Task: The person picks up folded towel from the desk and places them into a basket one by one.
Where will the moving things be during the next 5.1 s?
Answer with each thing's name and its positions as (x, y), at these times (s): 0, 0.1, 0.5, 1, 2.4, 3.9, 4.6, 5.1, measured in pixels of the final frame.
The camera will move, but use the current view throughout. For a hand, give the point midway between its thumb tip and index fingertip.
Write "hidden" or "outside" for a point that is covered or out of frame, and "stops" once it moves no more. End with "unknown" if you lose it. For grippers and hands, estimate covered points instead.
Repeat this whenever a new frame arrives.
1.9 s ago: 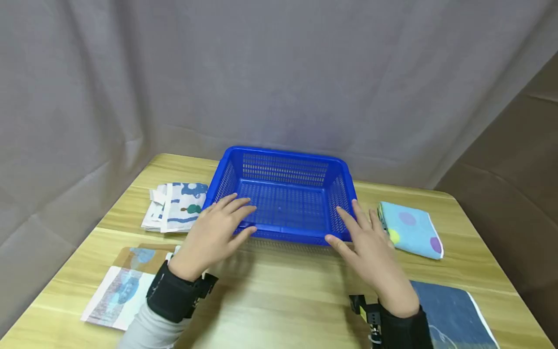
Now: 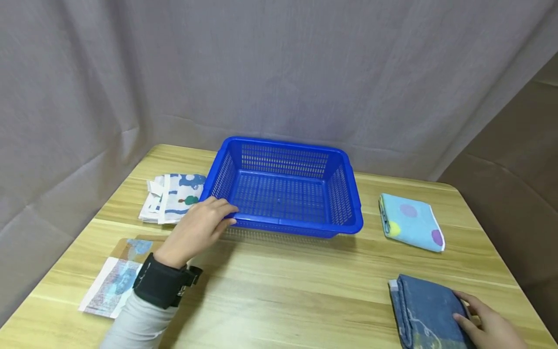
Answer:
dark blue folded towel: hidden (424, 315) (390, 314) (334, 309) (272, 307) (275, 303) (276, 300) (277, 298)
left hand: (247, 216) (247, 215) (247, 215) (247, 214) (254, 217) (260, 294) (261, 287) (263, 271)

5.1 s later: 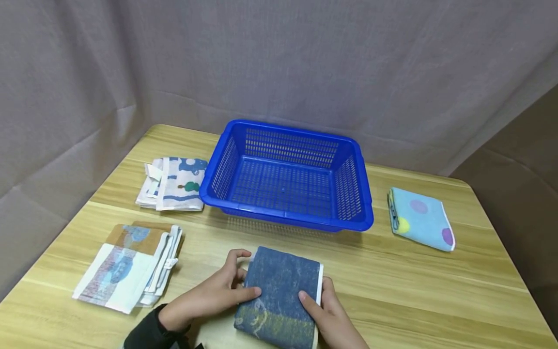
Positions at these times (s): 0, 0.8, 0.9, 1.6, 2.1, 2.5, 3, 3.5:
dark blue folded towel: (280, 297) (282, 296) (281, 303) (285, 298) (291, 277) (295, 261) (297, 236) (297, 223)
left hand: (265, 267) (270, 264) (268, 270) (270, 262) (277, 239) (275, 223) (278, 204) (280, 194)
right hand: (313, 279) (316, 269) (316, 277) (324, 271) (327, 248) (327, 236) (328, 216) (329, 203)

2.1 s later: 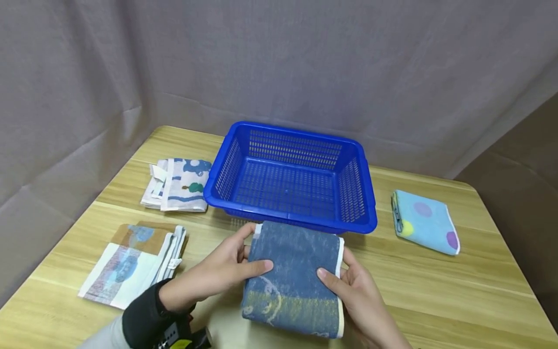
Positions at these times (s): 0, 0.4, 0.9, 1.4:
dark blue folded towel: (294, 278) (298, 263) (300, 238) (301, 224)
left hand: (280, 241) (278, 225) (281, 205) (284, 195)
right hand: (330, 249) (330, 238) (331, 217) (332, 205)

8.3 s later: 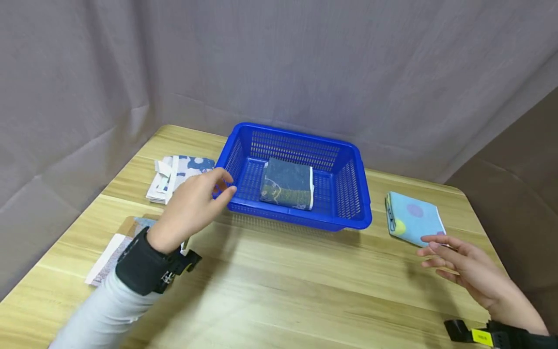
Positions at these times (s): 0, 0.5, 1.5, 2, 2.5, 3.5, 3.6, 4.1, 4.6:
light blue polka-dot folded towel: (416, 219) (416, 219) (416, 219) (416, 219) (416, 219) (391, 227) (389, 231) (385, 249) (368, 276)
left hand: (246, 187) (244, 196) (249, 202) stops
right hand: (432, 242) (415, 259) (424, 240) (465, 222) (458, 224) (423, 235) (421, 238) (418, 255) (399, 275)

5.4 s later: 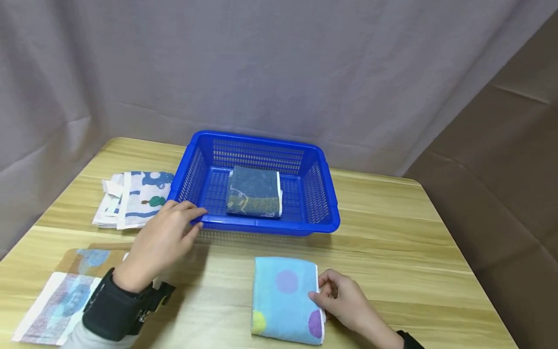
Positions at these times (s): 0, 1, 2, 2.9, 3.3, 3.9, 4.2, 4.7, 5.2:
light blue polka-dot folded towel: (287, 299) (241, 318) (242, 318) (247, 317) (250, 311) (256, 314) (259, 312) (264, 320) (264, 305)
left hand: (214, 217) (216, 217) (219, 311) (232, 313) (234, 303) (245, 297) (251, 305) (250, 314) (249, 294)
right hand: (321, 290) (283, 311) (293, 310) (280, 321) (290, 301) (285, 307) (289, 302) (294, 312) (299, 293)

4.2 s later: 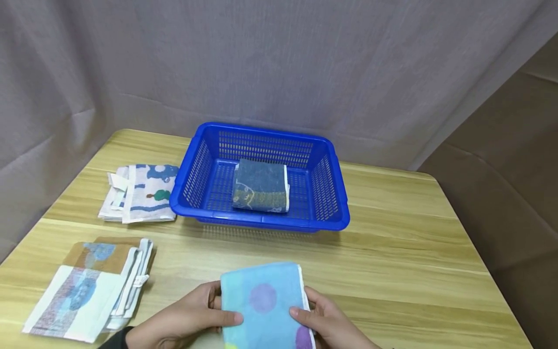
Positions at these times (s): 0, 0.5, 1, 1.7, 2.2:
light blue polka-dot folded towel: (264, 311) (269, 321) (269, 307) (272, 268) hidden
left hand: (256, 304) (255, 314) (254, 294) (247, 258) unknown
right hand: (295, 302) (301, 313) (306, 295) (308, 254) unknown

